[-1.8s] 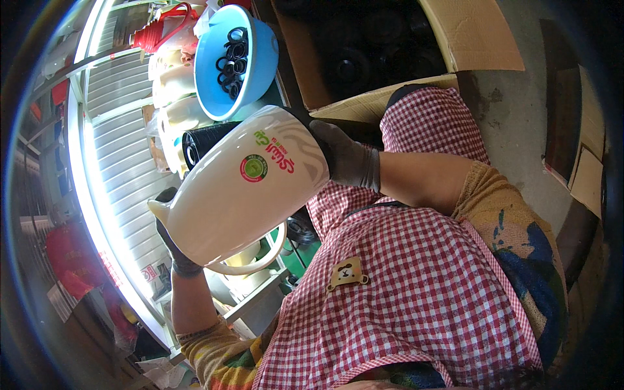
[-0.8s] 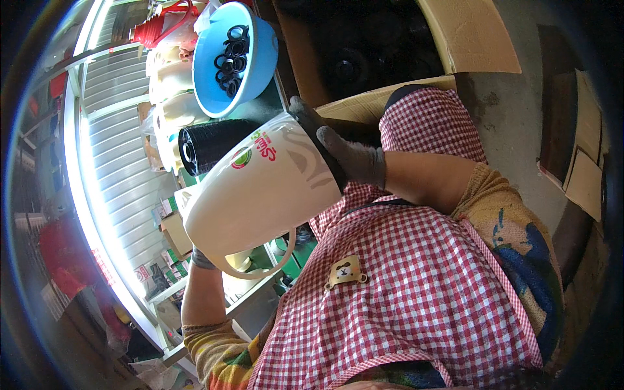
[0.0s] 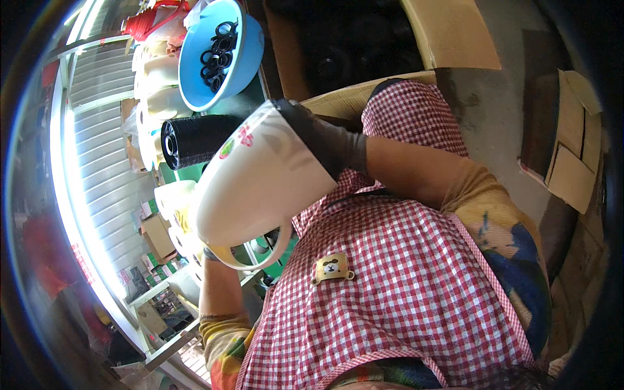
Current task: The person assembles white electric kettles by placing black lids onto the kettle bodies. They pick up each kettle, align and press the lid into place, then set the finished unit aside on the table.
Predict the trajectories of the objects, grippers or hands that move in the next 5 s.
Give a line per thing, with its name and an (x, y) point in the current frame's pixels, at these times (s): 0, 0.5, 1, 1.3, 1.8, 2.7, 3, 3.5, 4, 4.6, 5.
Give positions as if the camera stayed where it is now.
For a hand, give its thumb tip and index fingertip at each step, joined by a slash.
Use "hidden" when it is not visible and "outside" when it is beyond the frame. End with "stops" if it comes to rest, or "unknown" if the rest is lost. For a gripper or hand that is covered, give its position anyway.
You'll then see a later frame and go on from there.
white kettle with printed logo: (263, 177) (270, 170) (296, 177) (301, 167) (309, 134) (331, 198) (329, 190) (302, 186) (317, 167) (312, 158) (336, 169)
round black lid: (310, 141) (333, 113) (370, 122) (376, 141) (356, 149) (329, 160) (341, 163) (328, 162) (332, 155) (334, 149) (340, 134)
left hand: (202, 192)/(210, 178) (192, 194)/(200, 180) (239, 186)/(215, 173) (217, 176)/(238, 170) (258, 153)/(262, 146) (314, 136)/(326, 102) (326, 125)/(337, 105) (333, 108)/(342, 97) (345, 99)/(341, 91) (358, 103)/(353, 96) (277, 86)/(279, 83)
right hand: (307, 126)/(275, 114) (323, 90)/(286, 91) (353, 86)/(305, 104) (329, 137)/(305, 97) (360, 100)/(354, 46) (355, 208)/(313, 170) (372, 181)/(315, 155) (345, 191)/(310, 163) (335, 209)/(297, 192) (328, 207)/(299, 194) (331, 126)/(338, 93)

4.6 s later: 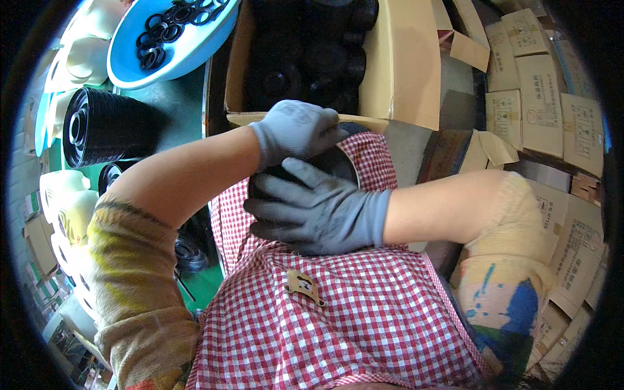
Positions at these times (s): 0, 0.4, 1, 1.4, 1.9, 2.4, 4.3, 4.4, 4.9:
white kettle with printed logo: (307, 200) (313, 202) (308, 182) (38, 275) (28, 150) (58, 125) (52, 163) stops
round black lid: (305, 185) (312, 169) (449, 255) hidden hidden hidden hidden hidden hidden
white kettle with printed logo: (74, 213) (74, 213) (74, 213) (74, 213) (74, 213) (74, 213) (143, 246) (153, 241) (288, 148)
left hand: (341, 140)/(328, 129) (242, 87)/(239, 83) (223, 281)/(249, 240) (75, 284)/(67, 264) (43, 138)/(38, 145) (68, 122)/(63, 126) (165, 321)/(146, 324) (176, 317)/(159, 319) (191, 252)/(161, 219)
right hand: (294, 252)/(258, 236) (317, 161)/(318, 121) (387, 185)/(356, 137) (300, 121)/(292, 106) (375, 121)/(371, 107) (377, 138)/(374, 120) (150, 282)/(129, 159) (150, 291)/(127, 163) (439, 112)/(390, 74)

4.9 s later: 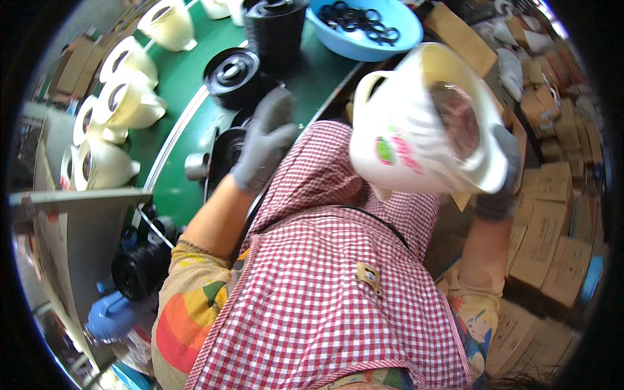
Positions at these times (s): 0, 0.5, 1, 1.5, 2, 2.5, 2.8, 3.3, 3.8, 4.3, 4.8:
white kettle with printed logo: (424, 127) (363, 151) (227, 127) (217, 143) (244, 134) (279, 106) (294, 98) (317, 91) (326, 82) (331, 86) (337, 108)
round black lid: (275, 4) (275, 4) (275, 4) (287, 2) (385, 132) (402, 147) (407, 150) (400, 151) (410, 151) (417, 154) (418, 183)
left hand: (305, 140)/(303, 104) (334, 183)/(337, 160) (221, 146)/(221, 130) (199, 159)/(202, 146) (229, 121)/(233, 101) (309, 93)/(311, 73) (326, 76)/(326, 59) (348, 60)/(348, 49) (365, 43)/(362, 38) (379, 40)/(379, 30) (400, 79)/(409, 58)
right hand: (494, 140)/(482, 122) (439, 135)/(408, 112) (329, 4)/(335, 9) outside (409, 135)/(394, 122) (416, 162)/(407, 143) (417, 163)/(408, 142) (415, 159)/(405, 138) (425, 162)/(414, 135) (429, 167)/(419, 138) (436, 182)/(434, 145)

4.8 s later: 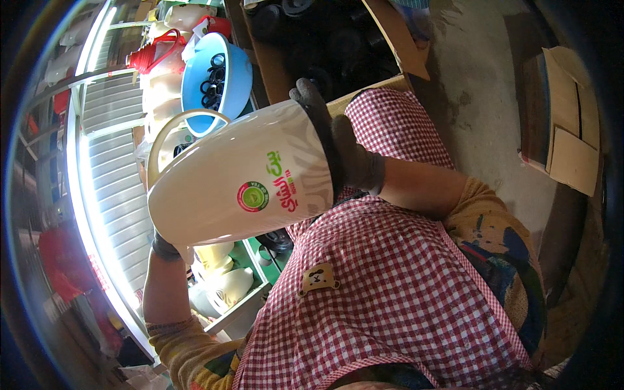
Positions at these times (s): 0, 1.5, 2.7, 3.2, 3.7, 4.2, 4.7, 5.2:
white kettle with printed logo: (244, 177) (251, 183) (282, 160) (299, 199) (314, 189) (295, 187) stops
round black lid: (330, 151) (342, 141) (239, 136) (268, 178) (305, 156) (303, 161) (305, 161) (312, 163)
left hand: (191, 182)/(181, 162) (204, 205)/(202, 179) (296, 187)/(280, 155) (321, 213)/(315, 208) (301, 126)/(307, 108) (317, 117)/(326, 105) (327, 107)/(332, 100) (332, 109)/(335, 106)
right hand: (316, 148)/(281, 124) (330, 139)/(307, 89) (307, 148)/(277, 90) (305, 197)/(275, 170) (329, 172)/(290, 145) (308, 186)/(271, 170) (292, 196)/(272, 184) (305, 197)/(277, 186)

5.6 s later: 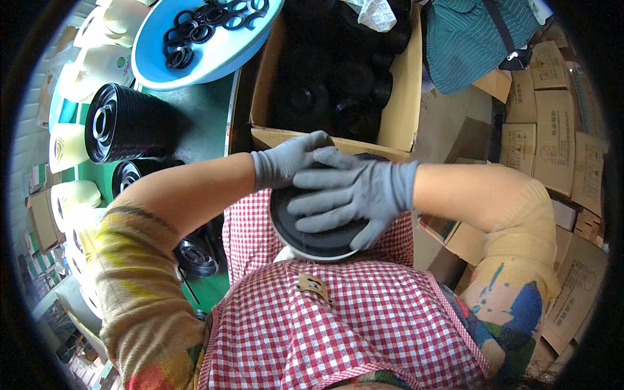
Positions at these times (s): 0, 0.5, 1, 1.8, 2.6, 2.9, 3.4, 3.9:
white kettle with printed logo: (310, 246) (326, 227) (302, 300) (92, 131) (88, 118) stops
round black lid: (320, 213) (335, 187) (411, 341) hidden hidden hidden hidden hidden
white kettle with printed logo: (66, 146) (66, 146) (66, 146) (66, 146) (68, 150) hidden (151, 265) (181, 261)
left hand: (331, 159)/(336, 152) (280, 148)/(277, 145) (242, 271)/(266, 254) (92, 132)/(92, 136) (72, 151)/(62, 154) (29, 204)/(21, 207) (179, 319)/(162, 319) (193, 281)/(194, 249)
right hand: (348, 247)/(303, 227) (340, 169)/(331, 146) (388, 346)/(369, 328) (333, 167)/(328, 144) (354, 181)/(351, 162) (286, 162)/(276, 135) (152, 241)/(153, 199) (164, 265)/(160, 252)

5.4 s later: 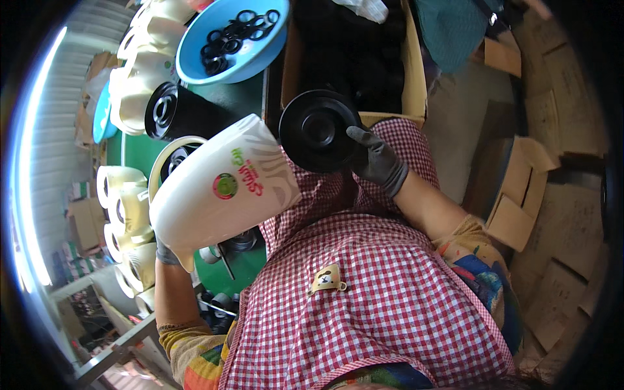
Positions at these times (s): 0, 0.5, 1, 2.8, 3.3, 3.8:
white kettle with printed logo: (224, 190) (261, 153) (260, 149) (318, 136) (320, 126) (299, 144)
round black lid: (320, 131) (338, 147) (334, 147) (357, 145) (364, 132) (364, 131)
left hand: (171, 197)/(180, 185) (186, 136)/(179, 121) (164, 119)/(172, 110) unknown
right hand: (350, 129)/(330, 116) (347, 143)/(327, 132) (347, 136)/(324, 125) (374, 139)/(337, 113) (385, 128)/(344, 103) (349, 157)/(354, 104)

